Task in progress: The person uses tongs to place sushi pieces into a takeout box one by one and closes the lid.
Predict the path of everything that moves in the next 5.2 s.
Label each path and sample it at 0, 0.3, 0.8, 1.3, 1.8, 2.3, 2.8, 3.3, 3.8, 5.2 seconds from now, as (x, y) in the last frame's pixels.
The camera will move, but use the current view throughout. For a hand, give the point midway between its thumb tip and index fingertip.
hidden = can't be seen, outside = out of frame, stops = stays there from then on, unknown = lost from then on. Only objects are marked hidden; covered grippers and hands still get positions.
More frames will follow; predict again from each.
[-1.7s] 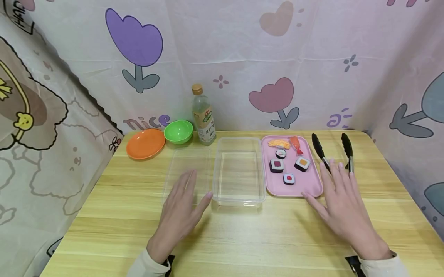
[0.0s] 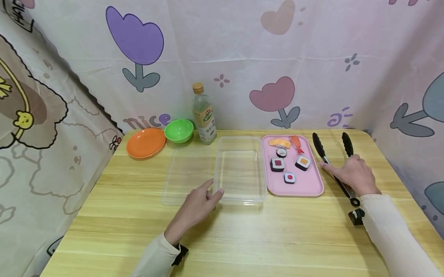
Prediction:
black and steel tongs: (337, 164) (338, 163) (344, 160) (350, 163) (346, 170) (338, 175) (332, 175) (330, 174) (330, 174) (304, 143)
sushi roll with orange center: (302, 162) (302, 162) (302, 162) (302, 162) (302, 162) (302, 162) (302, 162) (303, 162) (304, 161) (276, 135)
right hand: (336, 166) (336, 166) (346, 159) (349, 163) (345, 172) (336, 179) (330, 178) (328, 178) (330, 177) (305, 147)

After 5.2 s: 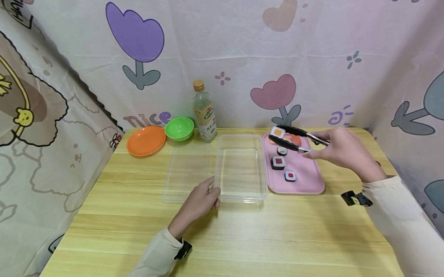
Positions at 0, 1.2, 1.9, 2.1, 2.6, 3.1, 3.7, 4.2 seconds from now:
black and steel tongs: (305, 142) (256, 146) (247, 150) (247, 150) (245, 151) (247, 150) (265, 145) (294, 152)
sushi roll with orange center: (277, 133) (234, 145) (229, 152) stops
right hand: (306, 146) (255, 154) (251, 158) (249, 158) (248, 156) (249, 157) (263, 150) (296, 157)

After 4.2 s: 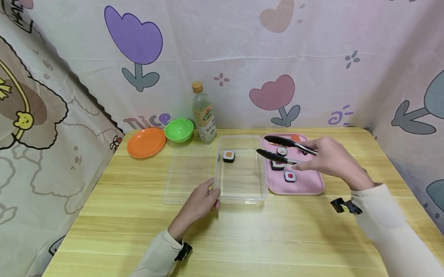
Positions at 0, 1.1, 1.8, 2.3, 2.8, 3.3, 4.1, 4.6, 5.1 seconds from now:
black and steel tongs: (293, 153) (318, 183) (318, 186) (318, 187) (320, 178) (319, 166) (293, 154) (274, 153) (255, 156)
small sushi roll with red center: (290, 177) (290, 177) (290, 177) (291, 176) (292, 167) (290, 156) (265, 148) (247, 150) (231, 157)
right hand: (295, 158) (318, 188) (318, 191) (318, 192) (321, 184) (321, 171) (295, 159) (273, 159) (256, 162)

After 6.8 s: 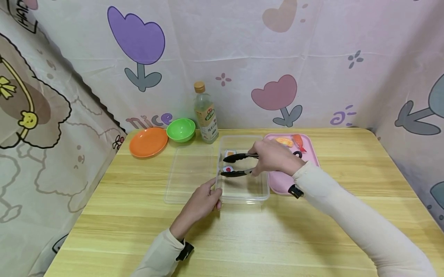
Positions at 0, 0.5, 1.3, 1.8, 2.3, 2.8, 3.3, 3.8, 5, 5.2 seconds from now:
black and steel tongs: (246, 164) (265, 151) (308, 142) (319, 147) (320, 150) (320, 150) (320, 150) (322, 147) (287, 146) (279, 151)
red shrimp sushi: (299, 142) (299, 142) (299, 142) (299, 142) (299, 142) (299, 142) (298, 139) (299, 134) (257, 136) (248, 144)
right hand: (246, 167) (264, 156) (307, 145) (318, 150) (320, 154) (319, 154) (318, 155) (321, 149) (287, 150) (279, 158)

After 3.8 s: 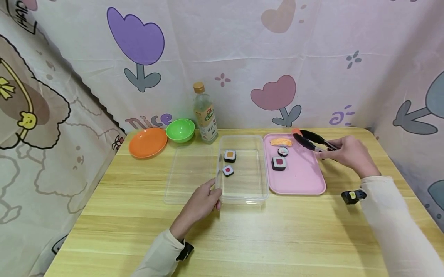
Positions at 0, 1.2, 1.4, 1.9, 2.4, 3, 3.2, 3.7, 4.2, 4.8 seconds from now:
black and steel tongs: (321, 146) (287, 146) (278, 151) (260, 168) (253, 178) (250, 181) (251, 179) (267, 162) (294, 156) (305, 165)
red shrimp sushi: (298, 134) (257, 136) (248, 144) (233, 168) (231, 183) (230, 187) stops
right hand: (320, 149) (286, 150) (278, 157) (262, 173) (254, 181) (252, 184) (253, 182) (269, 167) (293, 162) (306, 168)

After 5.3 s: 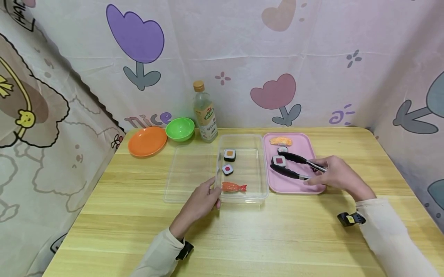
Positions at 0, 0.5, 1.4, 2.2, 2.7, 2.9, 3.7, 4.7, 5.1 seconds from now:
black and steel tongs: (305, 169) (303, 171) (308, 160) (291, 149) (275, 152) (272, 152) (260, 151) (264, 148) (278, 144)
large sushi roll with maroon center: (278, 162) (279, 162) (282, 151) (265, 142) (251, 147) (247, 148) (242, 152) stops
right hand: (305, 173) (304, 175) (308, 164) (292, 153) (275, 156) (270, 157) (266, 158) (263, 150) (276, 149)

